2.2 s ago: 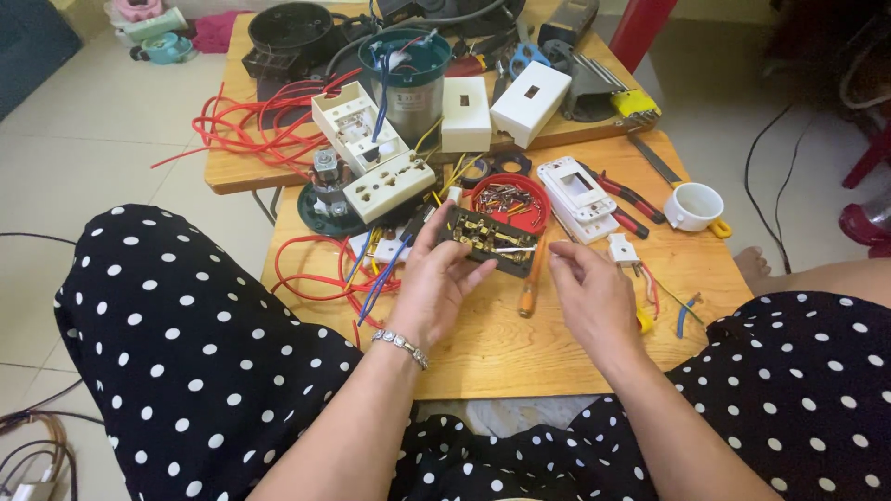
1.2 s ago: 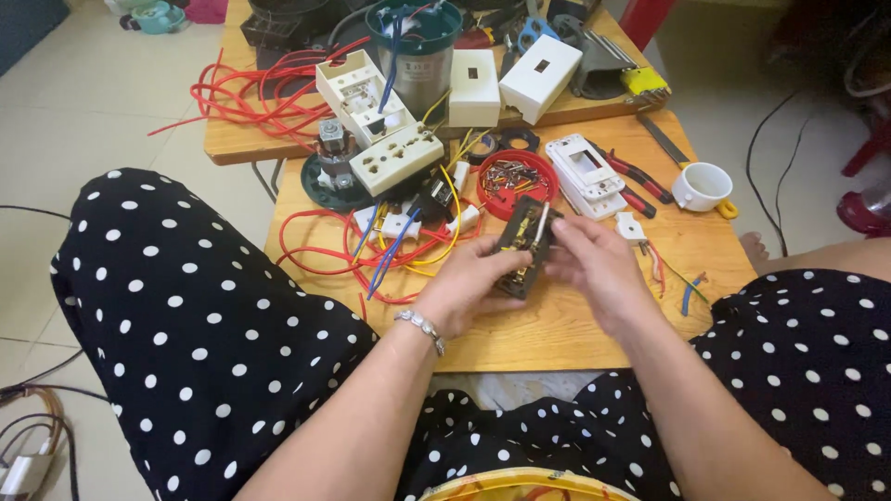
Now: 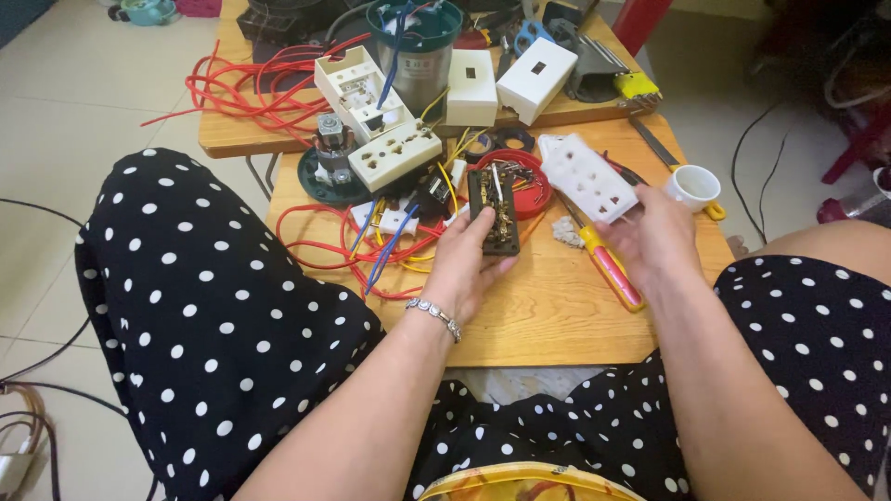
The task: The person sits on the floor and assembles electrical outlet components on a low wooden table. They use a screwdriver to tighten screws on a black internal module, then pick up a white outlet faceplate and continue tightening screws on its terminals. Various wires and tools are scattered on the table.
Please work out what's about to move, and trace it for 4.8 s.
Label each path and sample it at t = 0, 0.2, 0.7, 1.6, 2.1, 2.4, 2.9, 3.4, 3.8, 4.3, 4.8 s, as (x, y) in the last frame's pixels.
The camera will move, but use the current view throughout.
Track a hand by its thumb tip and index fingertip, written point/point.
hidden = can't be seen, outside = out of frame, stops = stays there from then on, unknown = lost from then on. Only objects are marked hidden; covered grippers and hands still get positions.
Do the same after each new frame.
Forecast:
black outlet module with brass contacts: (493, 210) (496, 213) (490, 216) (502, 168) (500, 210) (498, 202) (499, 202) (490, 201) hidden hidden hidden
white three-socket faceplate: (592, 181) (586, 178) (564, 192) (538, 211) (550, 204) (532, 209) (527, 207) (519, 208) (500, 205) (512, 217) (528, 242)
left hand: (491, 207)/(490, 208) (494, 212)/(487, 205) (492, 217)/(486, 198) (504, 206)/(492, 152) (496, 215)/(497, 199) (507, 214)/(509, 195) (488, 201)/(510, 199) (535, 219)/(513, 201) (493, 195)/(493, 194) (506, 208)/(488, 193) (536, 234)/(516, 212)
right hand: (646, 188)/(637, 187) (623, 204)/(614, 204) (594, 202)/(582, 210) (514, 240)/(539, 211) (526, 220)/(544, 215) (503, 236)/(539, 212) (494, 241)/(531, 210) (505, 250)/(540, 207) (524, 217)/(536, 205) (522, 217)/(515, 215) (552, 210)/(546, 211)

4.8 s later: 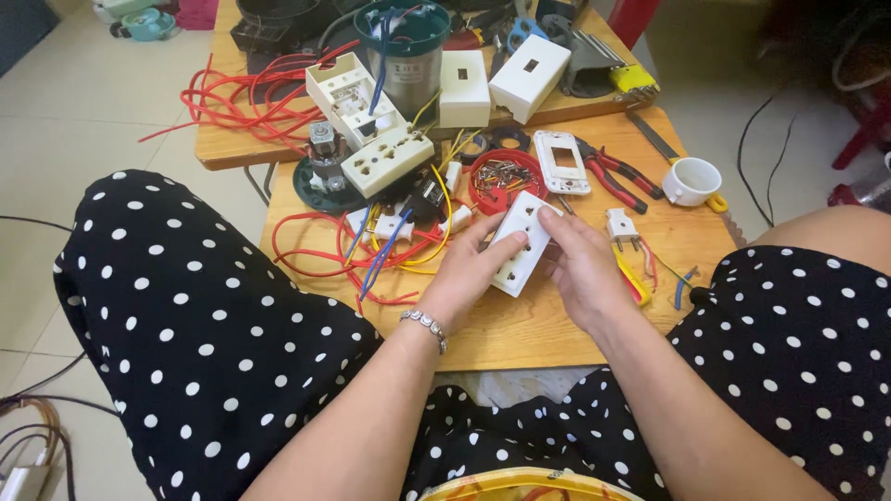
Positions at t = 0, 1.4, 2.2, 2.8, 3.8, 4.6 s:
white three-socket faceplate: (518, 244) (526, 223) (519, 226) (519, 230) (519, 236) (523, 239)
left hand: (525, 235)/(506, 213) (509, 223)/(486, 219) (515, 221)/(496, 213) (516, 224)/(496, 216) (515, 230)/(493, 224) (519, 227)/(504, 231)
right hand: (541, 211)/(536, 212) (569, 202)/(564, 220) (559, 200)/(551, 212) (554, 196)/(542, 212) stops

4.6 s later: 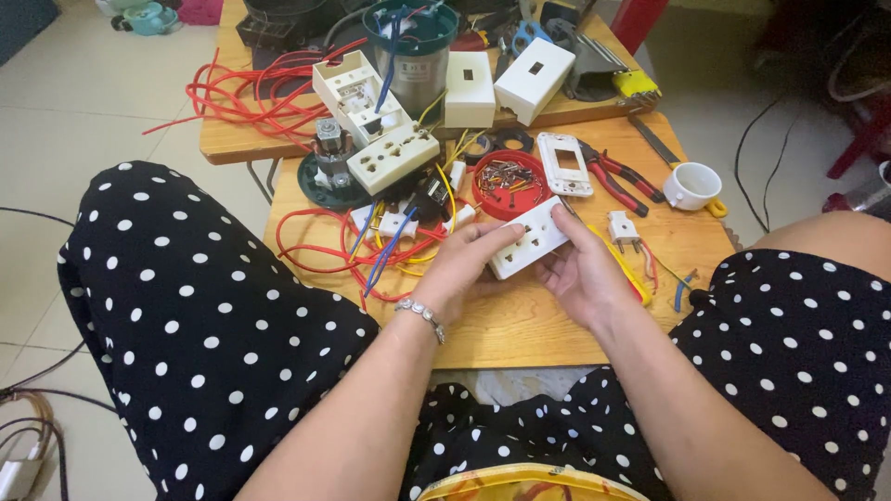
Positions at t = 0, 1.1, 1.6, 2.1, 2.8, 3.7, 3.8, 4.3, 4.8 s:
black outlet module with brass contacts: hidden hidden hidden hidden (455, 215) (459, 215) (460, 215) (465, 215) (478, 216)
white three-socket faceplate: (528, 238) (501, 235) (475, 218) (478, 218) (480, 217) (485, 218) (484, 219) (490, 223) (500, 228)
red round dish of screws: (510, 184) (510, 184) (514, 188) (531, 221) stops
small metal screw: hidden hidden hidden hidden hidden hidden (551, 216) (520, 208) (509, 214)
left hand: (524, 225)/(508, 229) (507, 234)/(488, 223) (479, 213)/(457, 214) (490, 217)/(465, 214) (496, 220)/(470, 215) (502, 222)/(475, 215) (501, 222)/(475, 216) (506, 223)/(481, 216) (512, 236)/(488, 219)
right hand: (556, 200)/(547, 216) (548, 221)/(546, 225) (537, 220)/(533, 213) (569, 233)/(565, 230) (562, 232)/(550, 229) (557, 240)/(557, 238) (559, 232)/(560, 225) (533, 215)/(530, 204) (515, 222)/(519, 215)

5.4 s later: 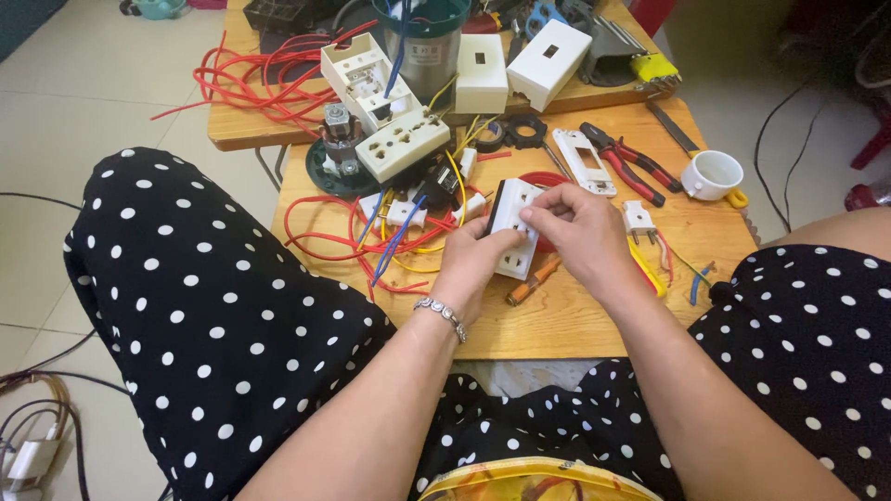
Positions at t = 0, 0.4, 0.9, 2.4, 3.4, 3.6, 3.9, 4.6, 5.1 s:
white three-socket faceplate: (517, 228) (521, 224) (521, 218) (506, 213) (508, 214) (505, 212) (504, 212) (512, 211) (525, 212)
small metal screw: (523, 212) (527, 206) (530, 203) (512, 197) (514, 198) (509, 196) (506, 194) (517, 195) (532, 198)
small metal screw: hidden hidden hidden hidden hidden (561, 200) (525, 211) (513, 227) hidden
left hand: (531, 238)/(513, 224) (535, 233)/(519, 222) (536, 227)/(519, 216) (521, 215)/(500, 212) (520, 215)/(500, 213) (513, 207)/(495, 210) (503, 197)/(489, 208) (509, 200)/(494, 201) (521, 200)/(506, 197)
right hand: (527, 219)/(532, 214) (526, 203)/(558, 187) (535, 189)/(547, 189) (590, 214)/(585, 216) (582, 222)/(579, 230) (570, 204)/(575, 194) (528, 214)/(534, 185) (507, 225)/(534, 194) (507, 230)/(519, 210)

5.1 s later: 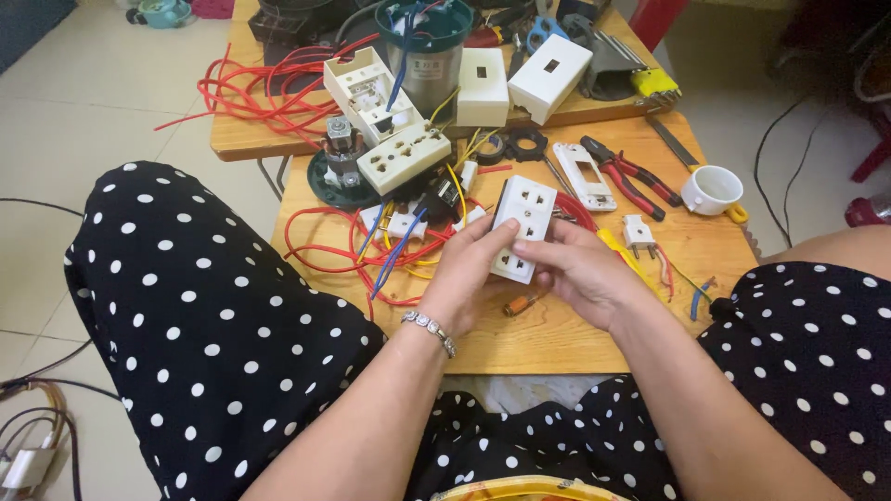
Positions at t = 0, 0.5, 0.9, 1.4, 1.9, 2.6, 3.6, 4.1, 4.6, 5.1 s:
black outlet module with brass contacts: (497, 212) hidden hidden hidden hidden (477, 226) (469, 227) stops
white three-socket faceplate: (522, 228) (516, 227) (513, 229) (506, 227) (489, 225) (501, 236) (491, 239) stops
small orange screwdriver: (529, 298) (529, 298) (529, 298) (529, 298) (543, 300) (574, 327) (565, 245) (554, 253) (556, 250) (578, 247)
small metal screw: (529, 214) (521, 212) (518, 213) (506, 211) (491, 208) (508, 222) (501, 226) (501, 224) (501, 221) hidden
left hand: (518, 218)/(503, 212) (511, 214)/(500, 214) (505, 213)/(493, 215) (502, 211)/(490, 215) (489, 207)/(473, 217) (511, 231)/(487, 221) (502, 234)/(473, 224) (504, 229)/(470, 220) (505, 230)/(470, 224) (512, 242)/(473, 223)
right hand: (504, 247)/(516, 226) (495, 246)/(508, 228) (499, 244)/(511, 233) (502, 241)/(526, 217) (530, 318)/(520, 295) (576, 369)/(571, 306) (574, 250)/(554, 257) (563, 263)/(546, 267) (567, 260)/(552, 261) (579, 265)/(581, 249)

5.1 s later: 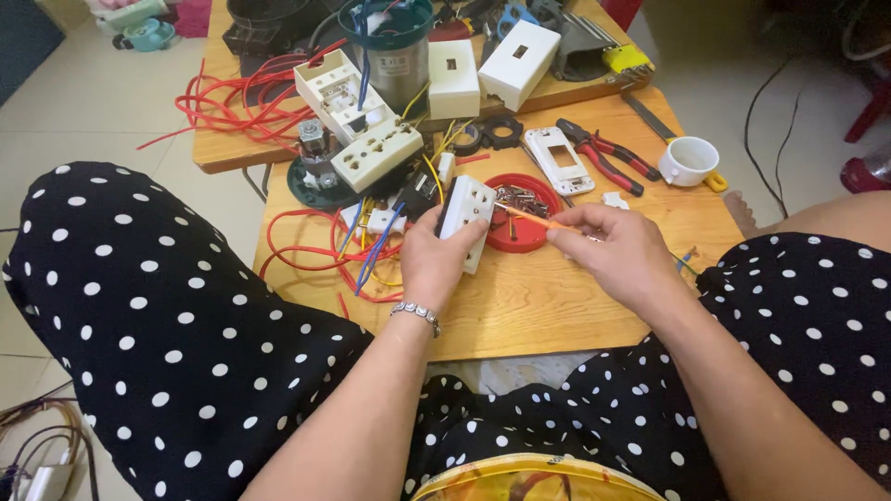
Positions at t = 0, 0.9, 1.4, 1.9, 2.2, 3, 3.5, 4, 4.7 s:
black outlet module with brass contacts: (445, 210) (453, 211) (457, 210) (458, 206) stops
small orange screwdriver: (540, 220) (535, 229) (532, 230) (541, 237) (533, 234) (538, 240) (539, 239) (539, 241) (532, 237)
right hand: (554, 242)/(556, 227) (548, 247)/(552, 233) (549, 244)/(551, 235) (552, 257)/(555, 238) (556, 242)/(552, 255) (546, 265)/(549, 239) (546, 259)/(552, 236) (545, 262)/(550, 239) (546, 249)/(542, 249)

